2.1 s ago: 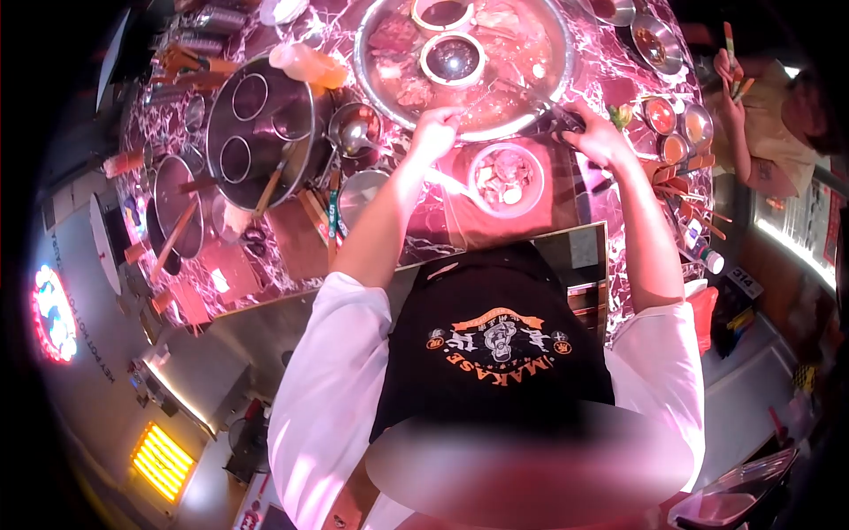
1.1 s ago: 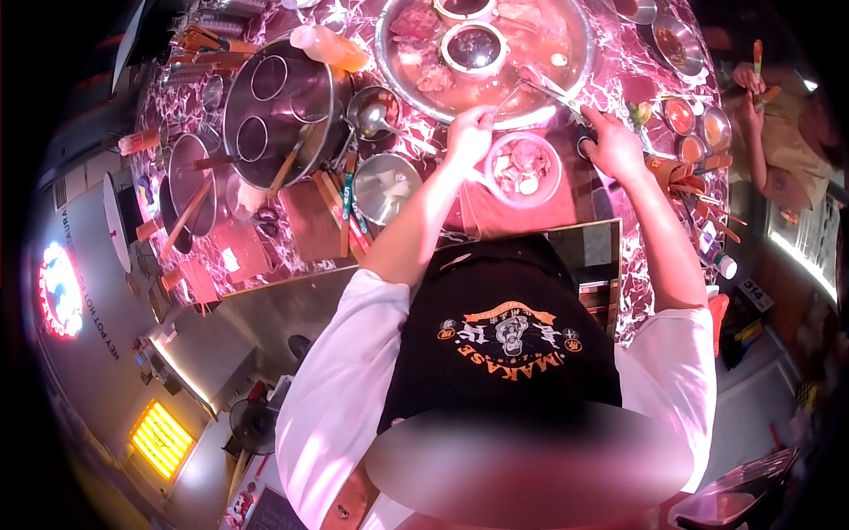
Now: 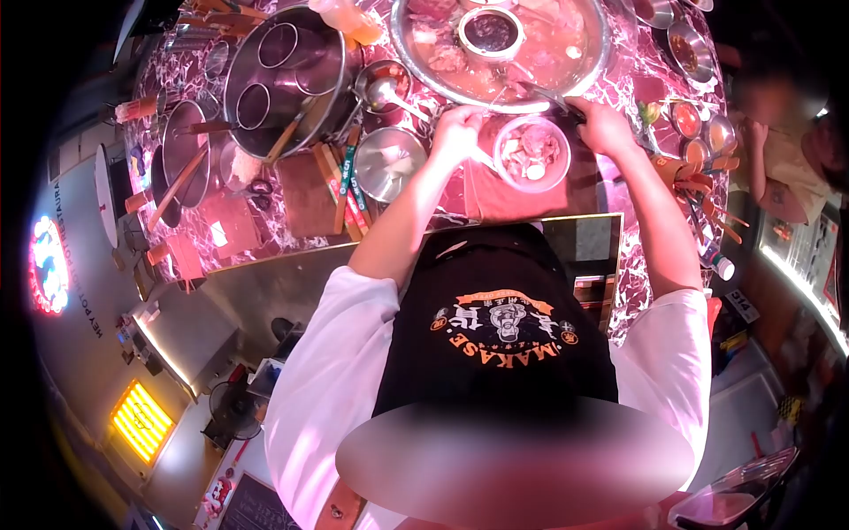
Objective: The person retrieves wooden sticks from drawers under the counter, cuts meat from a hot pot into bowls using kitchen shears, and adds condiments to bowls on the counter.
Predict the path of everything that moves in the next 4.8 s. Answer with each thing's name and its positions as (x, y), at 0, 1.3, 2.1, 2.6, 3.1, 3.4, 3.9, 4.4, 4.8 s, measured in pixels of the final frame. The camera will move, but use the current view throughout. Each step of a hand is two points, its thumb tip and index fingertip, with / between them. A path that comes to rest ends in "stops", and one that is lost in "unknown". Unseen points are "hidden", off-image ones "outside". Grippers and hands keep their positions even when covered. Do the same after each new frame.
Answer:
black-handled kitchen shears: (554, 101) (569, 231) (554, 207) (571, 222) (605, 185) (593, 87) (577, 86) (611, 115) (608, 103)
thin metal meat skewer: (496, 101) (477, 195) (486, 187) (484, 185) (440, 165) (451, 121) (473, 97) (508, 50) (531, 21)
left hand: (478, 116)/(484, 111) (457, 207)/(466, 195) (457, 206)/(474, 192) (456, 195)/(469, 185) (426, 178)/(431, 168) (431, 140)/(435, 132) (454, 112)/(459, 106) (525, 27)/(521, 25) (517, 28)/(516, 28)
right hand: (583, 128)/(572, 101) (578, 278)/(589, 241) (561, 247)/(572, 210) (590, 268)/(589, 228) (615, 229)/(622, 187) (603, 111)/(608, 96) (597, 121)/(602, 99) (615, 156)/(628, 128) (614, 147)/(626, 121)

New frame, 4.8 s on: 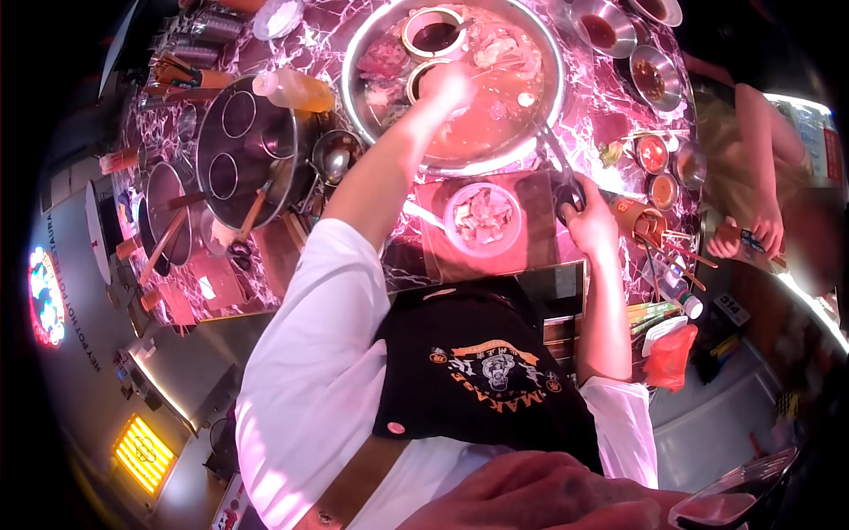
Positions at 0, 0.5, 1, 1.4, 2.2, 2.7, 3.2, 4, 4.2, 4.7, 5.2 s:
black-handled kitchen shears: (558, 159) (553, 120) (547, 114) (494, 63) (523, 95) (488, 50) (535, 89) (526, 125) (524, 126) (543, 149) (535, 132)
thin metal meat skewer: (480, 72) (483, 90) (444, 122) (397, 156) (405, 132) (399, 84) (425, 62) (482, 101) (487, 107) (497, 121) (476, 107)
left hand: (465, 83)/(465, 80) (468, 101)/(473, 98) (425, 140)/(430, 134) (380, 181)/(384, 172) (388, 153)/(391, 145) (380, 104)/(385, 98) (400, 80)/(403, 74) (461, 107)/(467, 102) (477, 108)/(480, 107) (479, 131)/(484, 124) (458, 111)/(464, 107)
right hand: (565, 207)/(579, 175) (536, 133)/(559, 120) (536, 132)/(554, 117) (492, 78)/(504, 71) (523, 94)/(516, 89) (481, 61)/(487, 56) (538, 124)/(546, 96) (552, 166)/(546, 137) (546, 166)/(540, 137) (544, 187)/(564, 157) (535, 165)/(549, 132)

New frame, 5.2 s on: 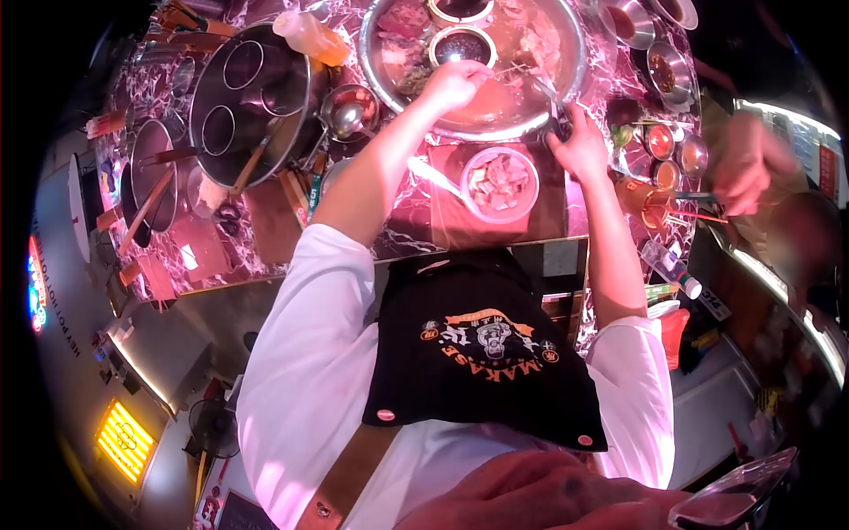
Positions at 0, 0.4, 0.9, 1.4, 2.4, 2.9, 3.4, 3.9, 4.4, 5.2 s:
black-handled kitchen shears: (554, 106) (575, 144) (545, 254) (536, 249) (545, 215) (559, 177) (544, 191) hidden hidden hidden
thin metal meat skewer: (501, 74) (499, 83) (466, 219) (450, 228) (429, 194) hidden hidden hidden hidden hidden
left hand: (484, 76)/(489, 73) (470, 89)/(480, 82) (447, 219)/(456, 213) (430, 237)/(436, 231) (411, 210)/(417, 195) (450, 236)/(450, 225) (418, 283)/(423, 275) (369, 298)/(371, 294) (332, 342)/(336, 340) (167, 323)/(169, 321)
right hand: (555, 136)/(571, 106) (582, 196)/(599, 161) (542, 305)/(556, 273) (532, 302)/(550, 270) (550, 262)/(561, 231) (563, 215)/(568, 187) (536, 347)/(537, 343) (529, 327)/(528, 325) (381, 314)/(382, 308) (209, 311)/(209, 306)

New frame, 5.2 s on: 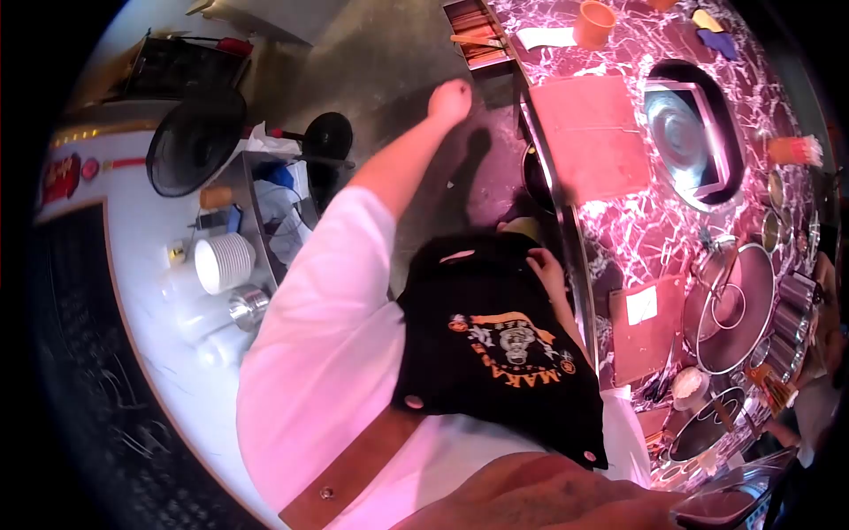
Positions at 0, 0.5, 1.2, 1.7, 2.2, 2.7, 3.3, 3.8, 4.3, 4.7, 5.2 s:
pair of wooden sticks with green labels: hidden hidden hidden hidden (479, 63) (481, 68) (480, 62) (464, 54) (455, 74) (478, 120) (482, 156)
small bunch of labelled wooden sticks: hidden hidden hidden hidden (459, 45) (454, 48) (453, 49) (453, 49) (494, 51) hidden hidden
left hand: (469, 90)/(468, 91) (494, 60)/(492, 59) (496, 74)/(490, 75) (490, 66)/(486, 69) (445, 51)/(443, 65) (442, 49)/(442, 64) (438, 49)/(441, 63) (438, 53)/(439, 66) (489, 59)/(489, 64) (494, 67)/(490, 66) (503, 70)/(501, 75)
right hand: (527, 261)/(530, 254) (485, 245)/(490, 244) (419, 194)/(425, 199) (488, 149)/(494, 152) (460, 54)/(462, 64) (470, 55)/(467, 61) (458, 58)/(453, 63) (431, 45)/(434, 55) (421, 82)/(431, 84) (439, 130)/(448, 130) (441, 166)/(451, 165)

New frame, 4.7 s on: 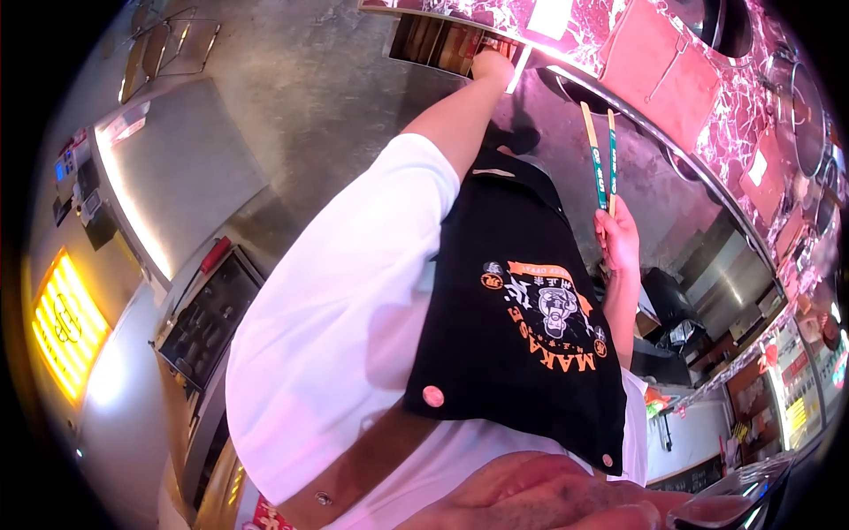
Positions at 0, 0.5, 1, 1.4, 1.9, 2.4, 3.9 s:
pair of wooden sticks with green labels: (604, 162) (623, 183) (582, 131) (529, 73) (523, 86) (754, 282) (783, 228)
bunch of wooden sticks with green labels: hidden hidden (493, 79) (487, 84) (492, 69) (516, 104) hidden
left hand: (504, 63)/(494, 63) (517, 60)/(515, 63) (496, 112)/(496, 114) (492, 119)/(493, 121) (502, 103)/(508, 106) (508, 136)/(512, 136) (793, 273)/(791, 270)
right hand: (599, 210)/(598, 198) (613, 225)/(615, 216) (550, 170)/(554, 168) (502, 104)/(501, 105) (544, 136)/(544, 142) (741, 287)/(740, 286) (801, 282)/(804, 276)

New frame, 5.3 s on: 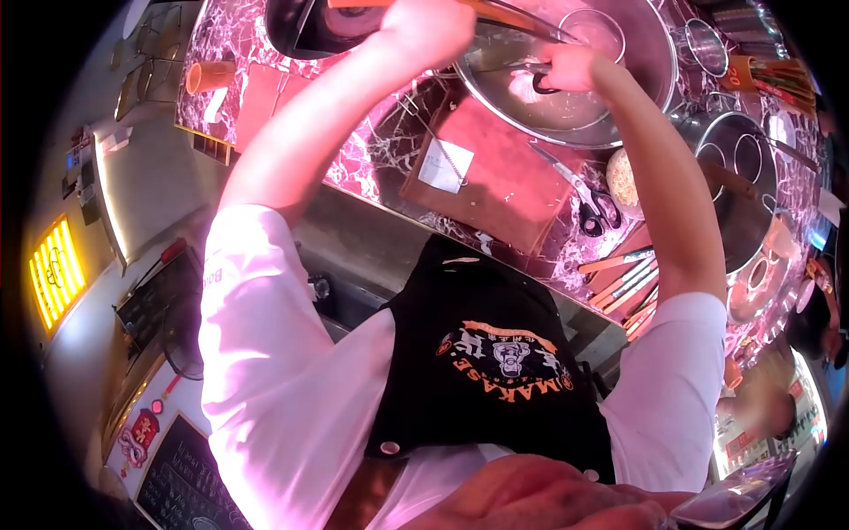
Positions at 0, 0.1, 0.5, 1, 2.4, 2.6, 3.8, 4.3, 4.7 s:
black-handled kitchen shears: (531, 70) (530, 70) (564, 80) (570, 99) (580, 97) (576, 97) (577, 120) (568, 119) (570, 120)
thin metal meat skewer: (494, 34) (500, 40) (436, 73) (451, 83) (480, 129) (461, 126) (474, 91) (424, 89) (417, 90)
left hand: (455, 29)/(446, 31) (463, 38)/(452, 39) (397, 77)/(406, 67) (402, 106)/(413, 96) (445, 143)/(457, 130) (426, 147)/(436, 134) (438, 103)/(450, 101) (379, 100)/(388, 91) (372, 100)/(380, 88)
right hand: (549, 84)/(551, 63) (549, 83)/(543, 65) (583, 95)/(561, 73) (611, 131)/(591, 92) (601, 96)/(594, 99) (609, 115)/(585, 98) (606, 159)/(596, 117) (601, 166)/(590, 122) (602, 166)/(593, 124)

